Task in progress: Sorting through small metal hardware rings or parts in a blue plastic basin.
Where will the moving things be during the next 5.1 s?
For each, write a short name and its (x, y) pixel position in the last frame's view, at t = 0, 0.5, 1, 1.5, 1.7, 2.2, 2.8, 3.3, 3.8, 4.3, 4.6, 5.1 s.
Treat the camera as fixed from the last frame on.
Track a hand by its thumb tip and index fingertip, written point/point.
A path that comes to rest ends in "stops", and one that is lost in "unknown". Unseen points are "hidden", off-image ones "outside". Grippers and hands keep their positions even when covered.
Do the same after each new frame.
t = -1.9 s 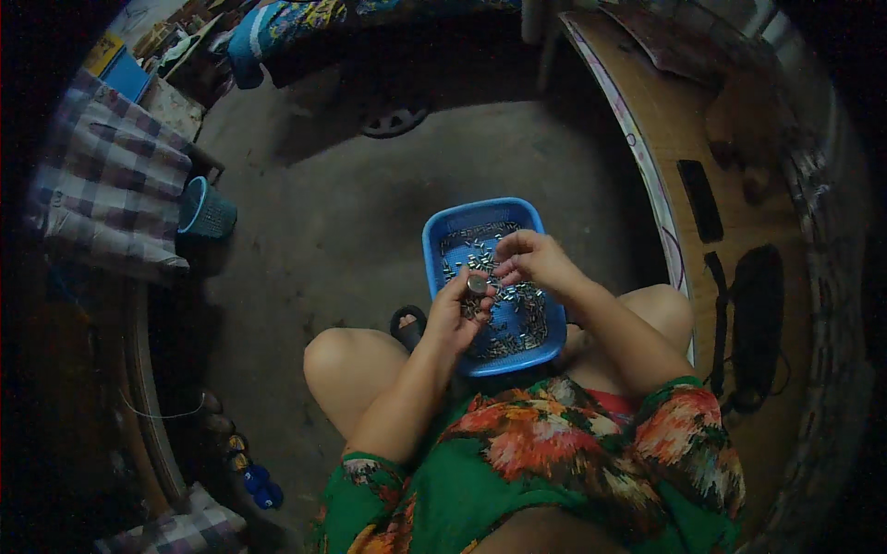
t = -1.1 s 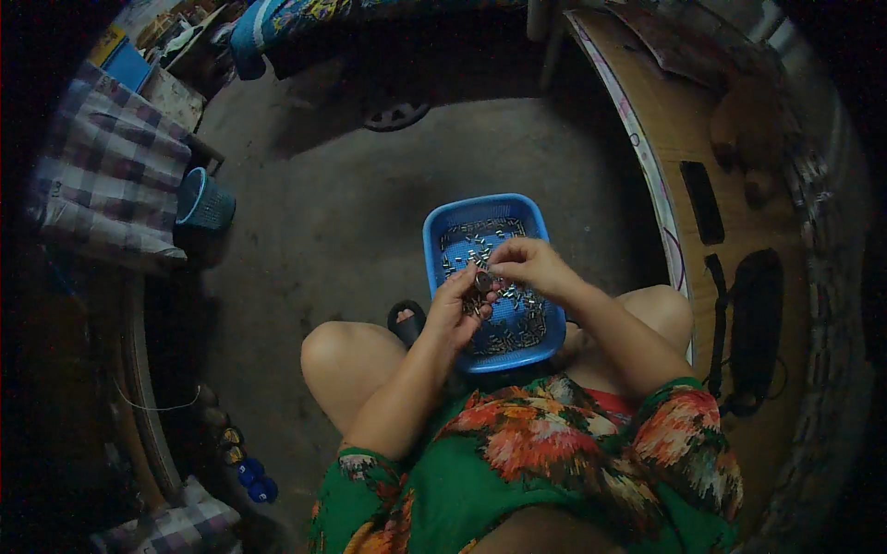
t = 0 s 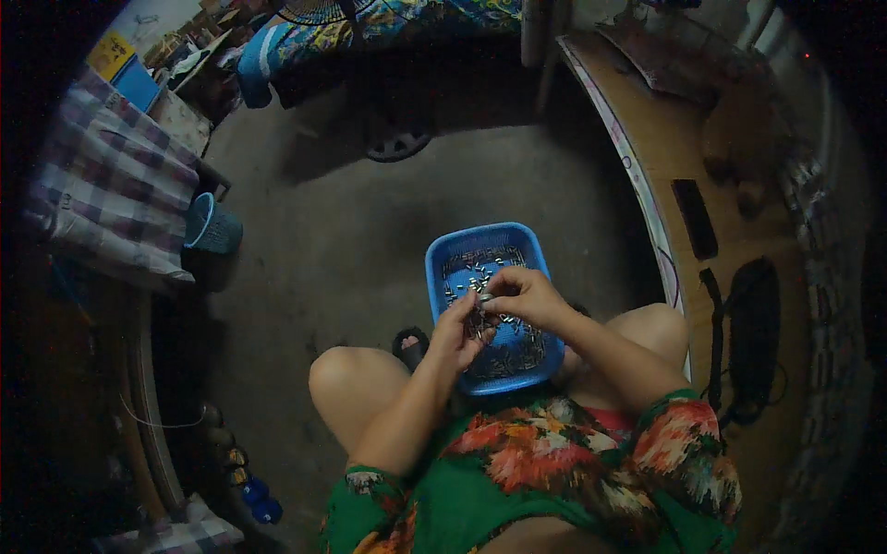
left hand: (467, 290)/(484, 298) (462, 292)/(477, 296) (460, 287)/(474, 289) (504, 304)/(500, 294) (507, 308)/(504, 296) (476, 288)/(472, 277) (451, 287)/(461, 288) (459, 291)/(470, 290) (460, 290)/(470, 288) (469, 293)/(480, 294) stops
right hand: (488, 307)/(488, 296) (484, 303)/(484, 298) (496, 287)/(487, 300) (493, 292)/(477, 298) stops

